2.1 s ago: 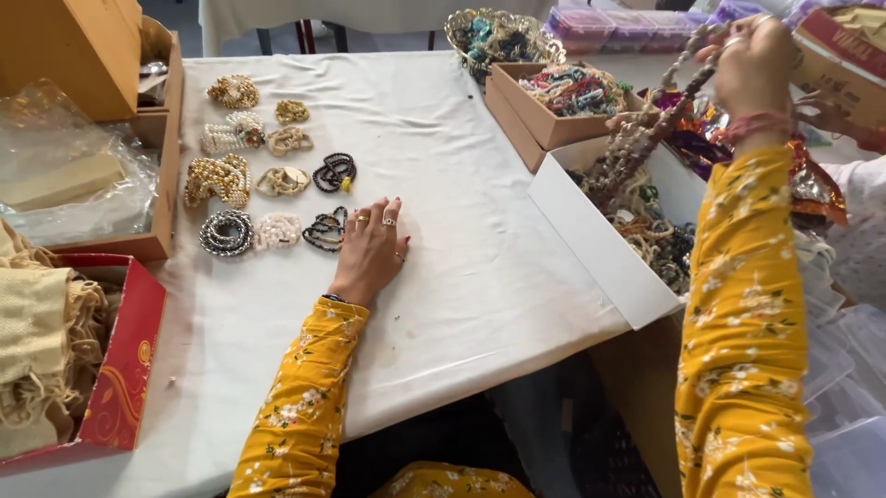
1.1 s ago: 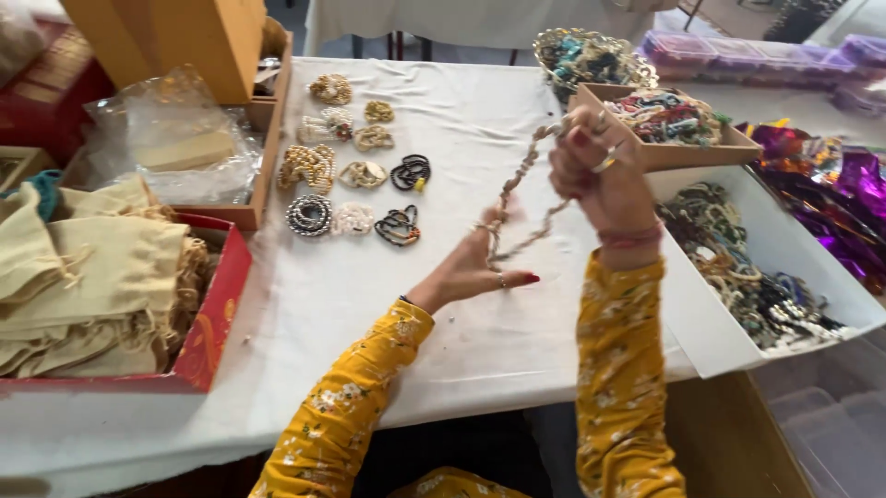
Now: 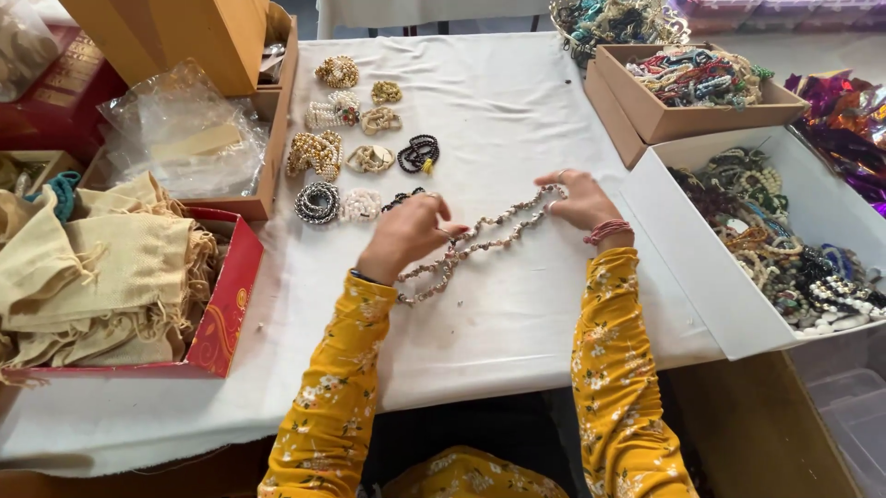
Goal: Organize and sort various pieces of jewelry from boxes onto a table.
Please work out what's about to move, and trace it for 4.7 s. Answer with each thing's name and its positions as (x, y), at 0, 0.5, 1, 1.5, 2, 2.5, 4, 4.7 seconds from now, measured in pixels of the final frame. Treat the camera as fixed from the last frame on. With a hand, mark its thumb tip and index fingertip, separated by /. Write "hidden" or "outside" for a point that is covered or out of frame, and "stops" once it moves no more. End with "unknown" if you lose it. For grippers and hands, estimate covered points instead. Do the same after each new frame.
grey-brown stone chip necklace: (478, 241) (495, 227) (496, 226) (506, 223) (500, 222) (501, 218) (505, 216) (498, 217)
left hand: (463, 234)/(439, 226) (492, 250)/(466, 224) (489, 251)/(467, 227) (495, 255)/(477, 237) (496, 258)/(483, 238) (494, 256)/(481, 235) (483, 249)/(478, 234) (480, 242)/(467, 218)
right hand: (549, 208)/(537, 183) (531, 201)/(541, 194) (546, 227)/(536, 210) (518, 207)/(540, 201) (517, 202)/(514, 196) (512, 225)/(519, 200) (523, 226)/(493, 192) (511, 214)/(510, 185)

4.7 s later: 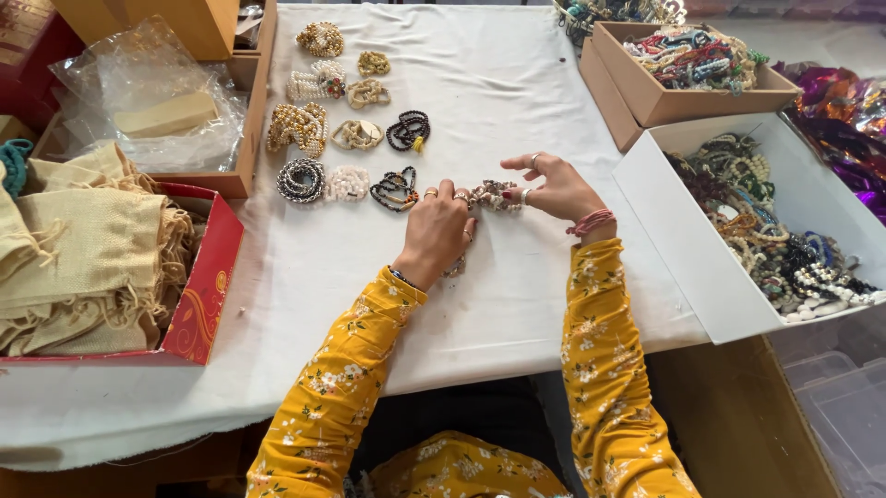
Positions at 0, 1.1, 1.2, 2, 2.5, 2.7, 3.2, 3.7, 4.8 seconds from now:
left hand: (470, 223)/(457, 198) (474, 217)/(466, 197) (480, 225)/(465, 199) (476, 229)/(460, 172) (475, 220)/(471, 193) (475, 219)/(465, 189) (484, 217)/(458, 172) (477, 220)/(464, 173) (478, 221)/(483, 183)
right hand: (503, 194)/(503, 164) (477, 203)/(490, 178) (478, 200)/(489, 179) (492, 214)/(477, 192) (481, 206)/(482, 204) (479, 204)/(483, 211) (489, 206)/(484, 187) (492, 203)/(471, 165) (497, 189)/(493, 175)

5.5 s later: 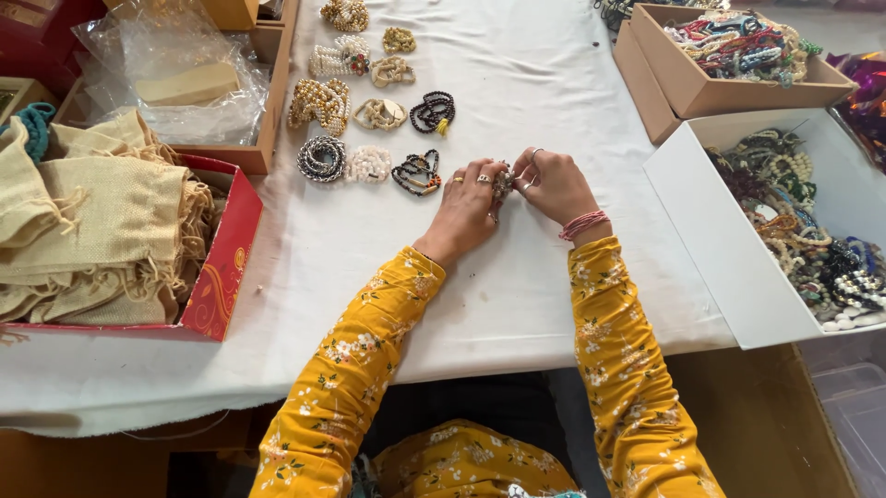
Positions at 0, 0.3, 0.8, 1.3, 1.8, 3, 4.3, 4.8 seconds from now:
grey-brown stone chip necklace: (503, 185) (501, 188) (494, 189) (487, 190) (465, 191) (433, 60) stops
left hand: (491, 205)/(500, 163) (493, 215)/(501, 170) (507, 228)/(489, 157) (470, 162)/(451, 126) (374, 104)/(366, 85) (491, 223)/(464, 232) (484, 221)/(458, 222) (488, 215)/(469, 217)
right hand: (518, 181)/(517, 173) (523, 186)/(520, 178) (480, 166)/(482, 132) (531, 132)/(490, 132) (451, 197)/(444, 168) (465, 15)/(453, 11) (765, 147)/(760, 137) (739, 183)/(732, 174)

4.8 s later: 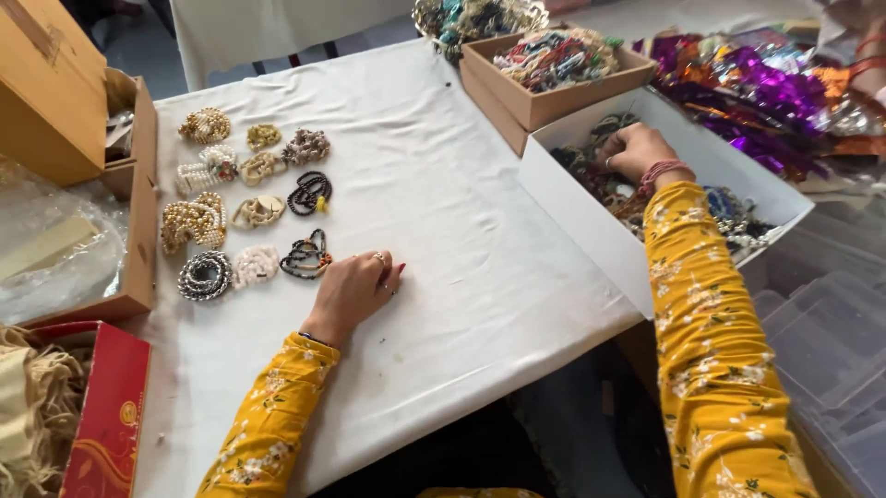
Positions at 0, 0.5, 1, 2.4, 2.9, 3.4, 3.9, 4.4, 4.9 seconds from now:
dark maroon stone chip necklace: hidden hidden (610, 100) (386, 255) (385, 255) (387, 257) (388, 255) (395, 246) (381, 245)
left hand: (399, 264)/(384, 271) (402, 264)/(385, 272) (401, 253)/(388, 260) (330, 313)/(287, 325) (368, 295)/(333, 286) (369, 292)/(334, 285) (374, 288)/(336, 286) (374, 283)/(337, 282) (376, 280)/(346, 273)
right hand: (610, 161)/(603, 156) (614, 157)/(612, 154) outside (478, 179)/(472, 172) (440, 203)/(444, 185) (450, 237)/(435, 220) (432, 212)/(430, 196) (430, 201)/(439, 196) (406, 237)/(414, 217)

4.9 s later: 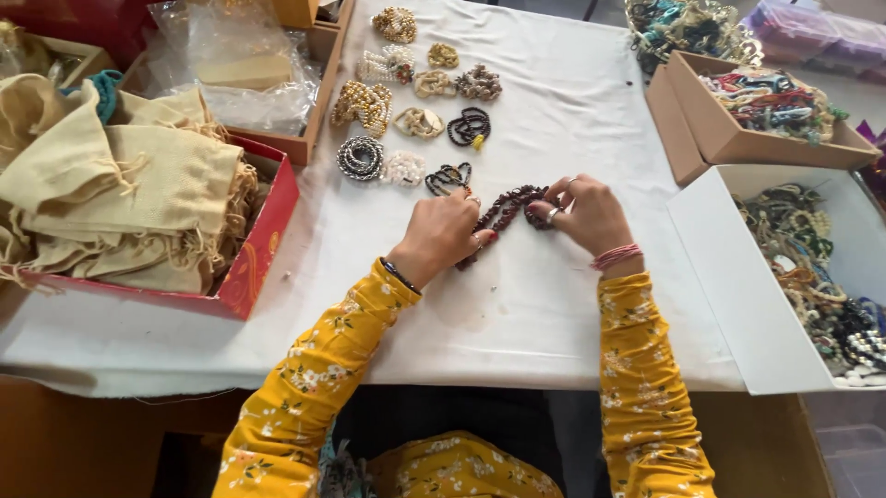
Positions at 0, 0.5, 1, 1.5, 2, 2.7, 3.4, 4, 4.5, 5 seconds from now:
dark maroon stone chip necklace: (509, 209) (514, 210) (512, 215) (517, 216) (514, 222) (518, 225) (515, 231) (514, 227) (492, 230) (542, 158)
left hand: (491, 239)/(466, 219) (502, 245)/(473, 224) (504, 258)/(478, 225) (505, 263)/(481, 224) (488, 257)/(490, 235) (502, 242)/(488, 231) (499, 240)/(505, 214) (506, 254)/(498, 185) (468, 166)/(429, 134) (530, 267)/(521, 255)
right hand: (535, 213)/(551, 198) (530, 225)/(533, 203) (520, 219)/(537, 201) (516, 233)/(531, 203) (531, 236)/(531, 216) (535, 239)/(534, 213) (532, 232)/(529, 202) (519, 237)/(519, 205) (471, 255)/(471, 208) (531, 161)/(538, 143)

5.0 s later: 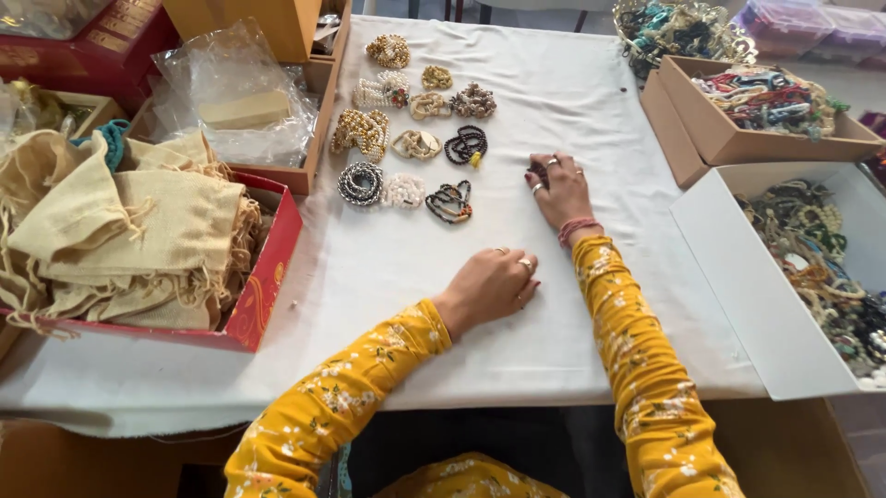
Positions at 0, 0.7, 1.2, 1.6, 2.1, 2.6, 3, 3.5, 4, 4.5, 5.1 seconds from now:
dark maroon stone chip necklace: (537, 173) (484, 72) (475, 64) stops
cream bead necklace: hidden hidden hidden hidden hidden hidden outside (696, 223) (532, 220) stops
left hand: (535, 282)/(526, 271) (536, 321)/(525, 315) (525, 338)/(517, 345) (544, 311)/(529, 297) (535, 307)/(521, 297) (534, 306)/(519, 299) (535, 304)/(521, 297) (511, 240)/(513, 236) (510, 250)/(518, 250) (494, 253)/(477, 234) (496, 261)/(486, 246)
right hand: (527, 175)/(533, 157) (489, 69)/(482, 68) (518, 45)/(502, 46) (579, 107)/(566, 105) (801, 187)/(795, 179) (815, 261)/(829, 263) outside unknown

